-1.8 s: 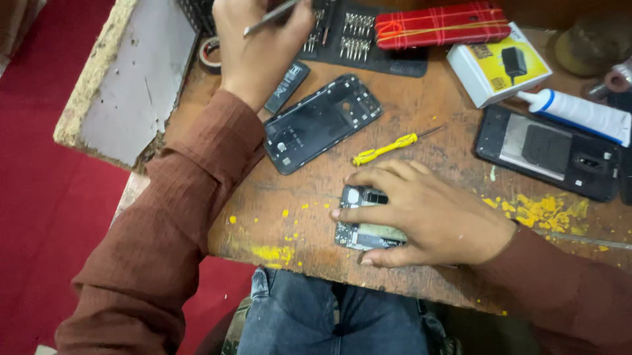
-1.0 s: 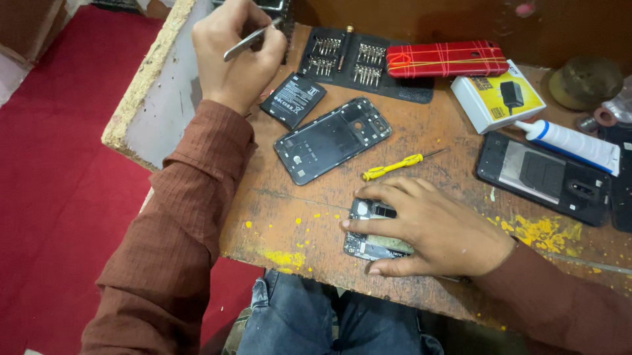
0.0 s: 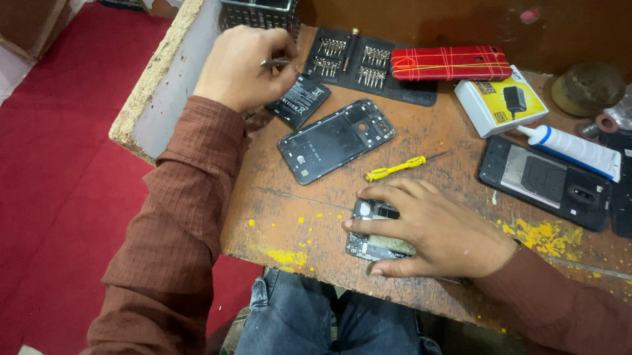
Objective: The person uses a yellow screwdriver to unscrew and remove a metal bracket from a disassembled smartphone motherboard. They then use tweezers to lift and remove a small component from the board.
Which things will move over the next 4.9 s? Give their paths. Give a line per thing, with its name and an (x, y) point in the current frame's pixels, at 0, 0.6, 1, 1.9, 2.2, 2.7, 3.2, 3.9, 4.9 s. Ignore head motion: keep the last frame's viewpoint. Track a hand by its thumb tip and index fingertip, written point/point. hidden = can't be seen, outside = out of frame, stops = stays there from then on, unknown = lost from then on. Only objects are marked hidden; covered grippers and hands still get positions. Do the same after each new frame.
metal tweezers: (278, 62) (283, 71) (231, 35) (239, 45) (249, 58) (256, 66) (251, 59) (257, 59) (260, 61)
left hand: (292, 65)/(290, 55) (296, 66)/(294, 60) (250, 18)/(256, 11) (265, 61)/(267, 59) (265, 76)/(265, 74) (267, 80)/(270, 76) (263, 69)/(264, 62) (270, 82)/(270, 73) (273, 78)/(276, 71)

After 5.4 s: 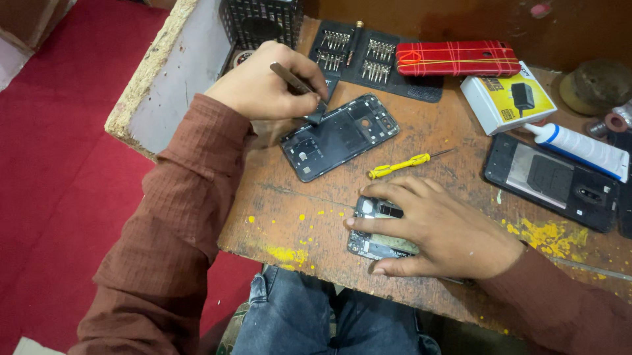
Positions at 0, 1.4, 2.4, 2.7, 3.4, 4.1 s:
metal tweezers: (294, 81) (282, 75) (296, 73) (283, 64) (286, 81) (262, 48)
black phone battery: (318, 99) (311, 99) (303, 105) (281, 114) (288, 102) (271, 80)
left hand: (309, 101)/(320, 93) (302, 100)/(303, 94) (317, 81)/(320, 73) (303, 83)/(300, 82) (296, 122)/(302, 79) (272, 61)/(272, 52)

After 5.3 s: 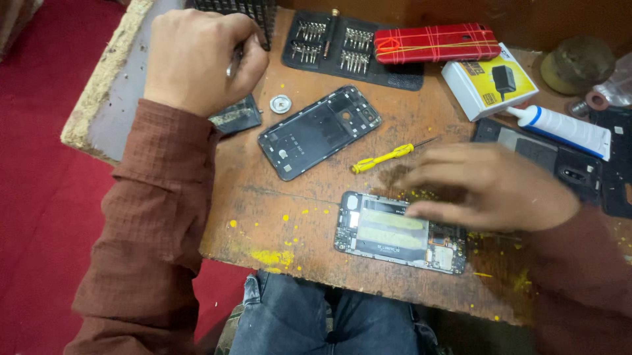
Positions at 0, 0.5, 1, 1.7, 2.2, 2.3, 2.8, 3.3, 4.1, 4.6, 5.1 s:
metal tweezers: (235, 61) (301, 65) (316, 103) (326, 114) (336, 123) (340, 133) (366, 182) (368, 185) (294, 105) (368, 177) (388, 206)
left hand: (249, 40)/(248, 48) (311, 61)/(314, 43) (332, 122)/(342, 115) (344, 130)/(350, 127) (351, 142)/(361, 137) (364, 164)/(372, 158) (373, 207)/(386, 195) (375, 206)/(384, 200) (307, 130)/(311, 118) (389, 205)/(401, 195) (398, 225)/(410, 216)
right hand: (410, 220)/(401, 186) (410, 222)/(413, 195) (414, 225)/(421, 208) (431, 215)/(418, 205) (430, 220)/(420, 206) (430, 219)/(419, 207) (430, 219)/(421, 210) (429, 219)/(422, 209) (425, 220)/(420, 209) (426, 216)/(425, 205) (425, 214)/(423, 204)

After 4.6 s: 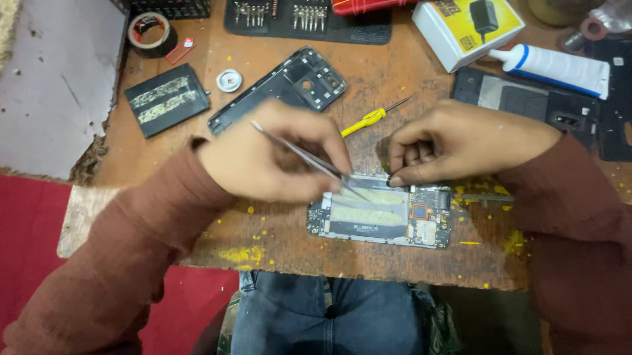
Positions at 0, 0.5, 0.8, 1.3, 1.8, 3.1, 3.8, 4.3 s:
metal tweezers: (309, 161) (343, 188) (343, 185) (344, 183) (217, 83) (356, 188) (347, 178) (215, 71)
left hand: (337, 190)/(351, 176) (356, 208)/(369, 195) (349, 204)/(360, 194) (351, 205)/(359, 196) (255, 105)/(256, 97) (369, 208)/(375, 194) (363, 196)/(369, 187) (251, 101)/(245, 88)

